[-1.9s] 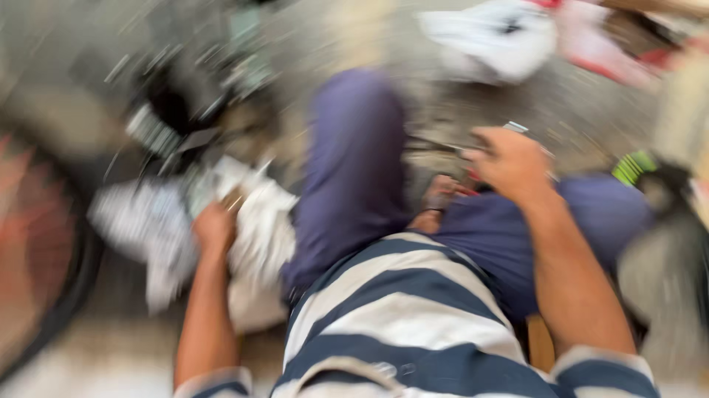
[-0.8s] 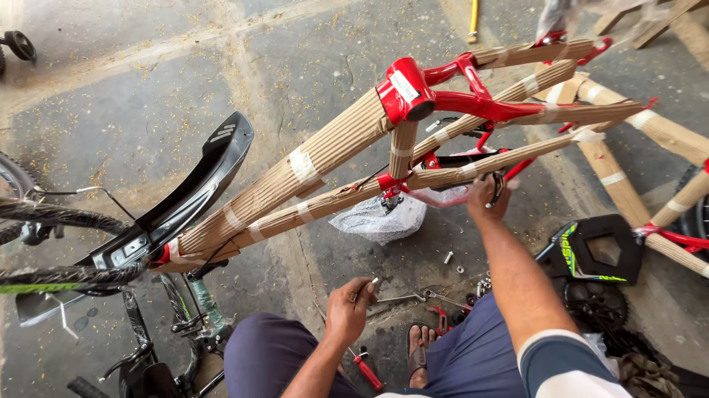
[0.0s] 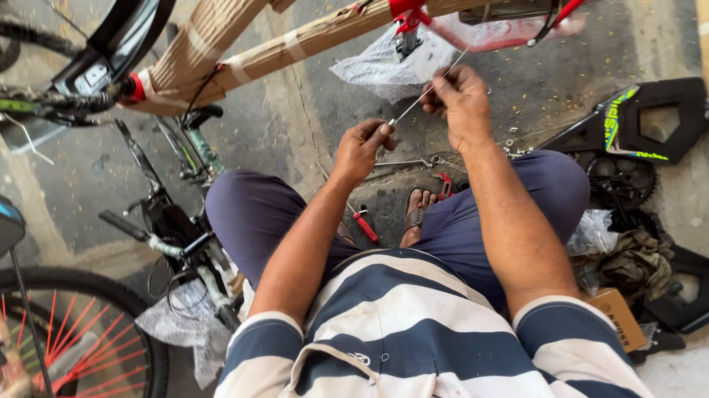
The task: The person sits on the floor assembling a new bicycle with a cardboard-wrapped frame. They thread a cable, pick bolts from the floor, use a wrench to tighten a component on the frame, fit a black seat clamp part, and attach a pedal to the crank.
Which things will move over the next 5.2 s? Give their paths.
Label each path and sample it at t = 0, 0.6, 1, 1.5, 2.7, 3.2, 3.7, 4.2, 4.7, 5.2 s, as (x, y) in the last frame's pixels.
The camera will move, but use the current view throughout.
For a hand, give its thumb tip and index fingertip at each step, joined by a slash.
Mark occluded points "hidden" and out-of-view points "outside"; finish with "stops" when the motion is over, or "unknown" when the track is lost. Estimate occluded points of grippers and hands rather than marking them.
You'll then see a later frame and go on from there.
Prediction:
thin steel brake cable: (427, 93) (422, 95) (428, 90) (432, 83) (482, 54) (493, 71) (493, 71) (487, 72) (478, 82) hidden
curved silver cable guide tube: (390, 124) (391, 125) (397, 118) (417, 96) (480, 60) (495, 53) (507, 23) hidden hidden hidden
left hand: (386, 127)/(392, 131) (389, 128)/(395, 132) (395, 123)/(400, 126) (415, 100)/(416, 111) (490, 55)/(490, 61) (502, 54)/(501, 55) (508, 11)/(511, 14) outside (489, 4)/(495, 5) (392, 84)/(395, 80)
right hand: (437, 78)/(440, 76) (432, 80)/(440, 75) (429, 86)/(434, 81) (430, 71)/(430, 88) (481, 86)/(477, 91) (488, 88)/(484, 92) (482, 103)/(480, 105) (481, 102)/(481, 104) (475, 111)/(472, 108) (460, 168)/(473, 150)

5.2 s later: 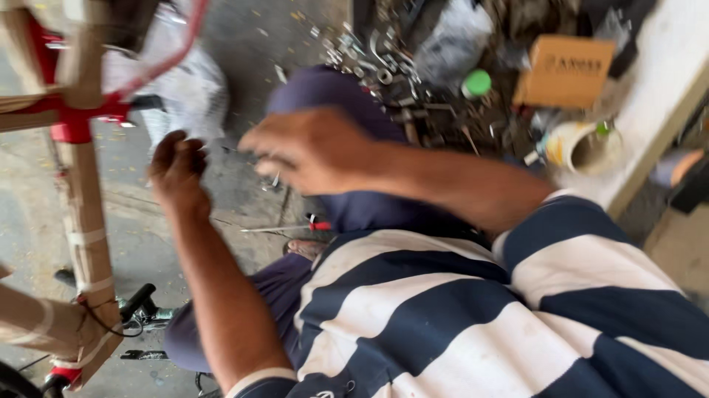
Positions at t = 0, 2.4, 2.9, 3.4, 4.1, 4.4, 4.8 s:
right hand: (269, 171)/(257, 148) (437, 213)/(447, 202) (417, 208)/(437, 181) (461, 177)/(473, 178) (464, 166)/(482, 163) (421, 181)/(424, 175) (446, 203)/(451, 194)

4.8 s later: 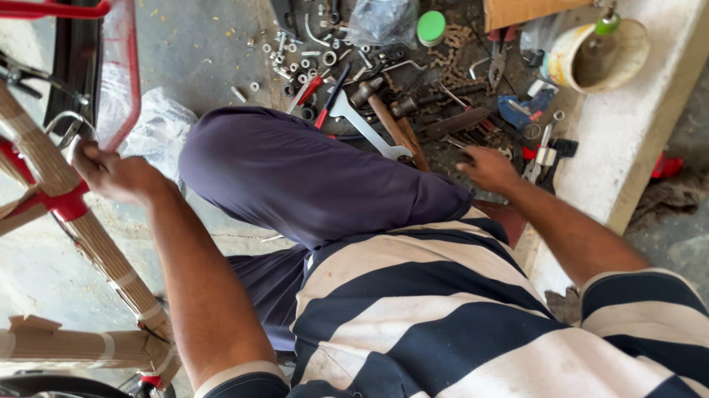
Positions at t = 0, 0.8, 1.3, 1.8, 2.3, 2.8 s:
thin steel brake cable: hidden hidden (158, 69) (166, 76) (159, 79) (134, 90)
small black rubber cable boot: hidden hidden hidden (189, 46) (173, 67) (162, 57)
left hand: (77, 150)/(75, 133) (113, 192)/(93, 181) (143, 112)/(132, 75) (161, 109)/(153, 84) (165, 101)/(150, 71) (120, 100)/(105, 85)
right hand: (457, 167)/(463, 154) (322, 22)/(320, 22) (300, 22)/(302, 11) (195, 46)/(188, 36) (180, 64)/(182, 51) (156, 61)/(150, 62)

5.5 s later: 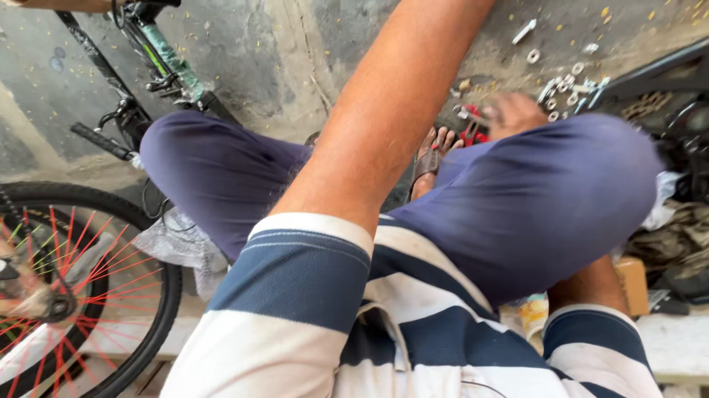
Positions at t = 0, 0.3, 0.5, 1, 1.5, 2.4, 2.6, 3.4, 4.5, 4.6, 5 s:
silver ring wrench: hidden hidden (436, 81) outside outside outside outside outside outside outside outside
right hand: (484, 106)/(487, 93) (433, 81)/(432, 67) (423, 79)/(423, 64) outside outside outside outside outside outside outside outside

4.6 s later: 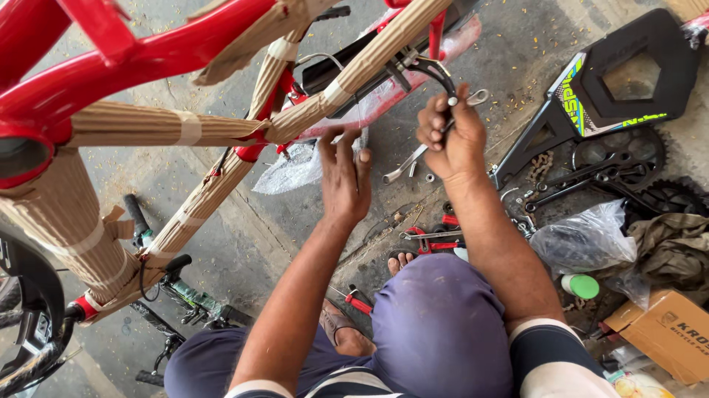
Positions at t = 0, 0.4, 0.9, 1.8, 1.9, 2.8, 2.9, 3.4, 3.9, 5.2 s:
thin steel brake cable: (360, 119) (371, 121) (370, 126) (359, 122) (357, 121) (377, 127) (376, 126) (379, 127) (380, 126) (383, 143)
silver ring wrench: (435, 137) (446, 141) (444, 145) (427, 155) (426, 155) (417, 154) (416, 153) (417, 153) (415, 152) (394, 136)
black curved brake arm: (436, 73) (435, 76) (430, 81) (404, 97) (403, 97) (401, 96) (400, 96) stops
left hand: (364, 151)/(359, 140) (377, 163)/(386, 145) (395, 145)/(410, 118) (364, 137)/(374, 124) (365, 135)/(374, 123) (363, 135)/(372, 123) (360, 134)/(370, 121) (363, 133)/(372, 122) (370, 133)/(379, 119) (399, 216)/(409, 190)
right hand: (468, 89)/(444, 109) (466, 100)/(451, 99) (461, 102)/(440, 109) (415, 114)/(395, 122) (412, 114)/(394, 121) (408, 121)/(403, 116) (404, 124)/(402, 117) (404, 127)/(401, 119) (401, 129)/(400, 119) (387, 99)/(383, 116)

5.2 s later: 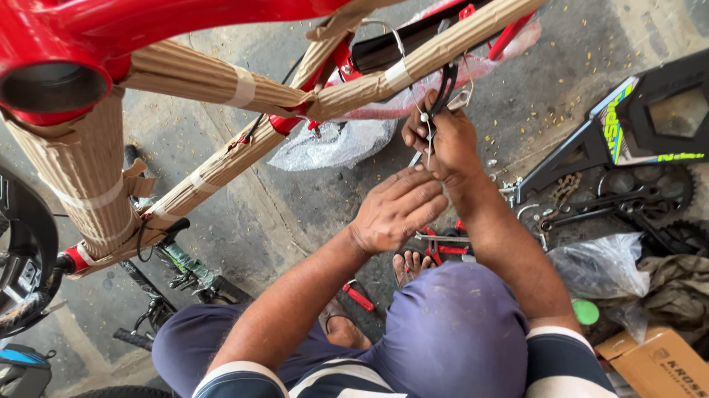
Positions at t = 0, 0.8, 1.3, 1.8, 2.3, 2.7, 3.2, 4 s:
silver ring wrench: (432, 135) (422, 143) (420, 150) (435, 130) (435, 144) (389, 153) (403, 165) (425, 139)
black curved brake arm: (445, 88) (441, 88) (437, 84) (437, 86) (431, 84) (429, 81) (422, 87) (423, 84)
left hand: (427, 220)/(444, 195) (417, 108)/(407, 108) (413, 106)/(408, 104) (415, 100)/(423, 99) (408, 97)/(411, 98) (406, 94)/(408, 100) (403, 91)/(410, 93) (405, 86)/(407, 87)
right hand: (433, 94)/(424, 111) (429, 89)/(420, 108) (423, 102)/(417, 119) (423, 128)/(421, 129) (422, 123)/(414, 116) (403, 128)/(402, 110) (405, 120)/(399, 118) (411, 113)/(405, 106)

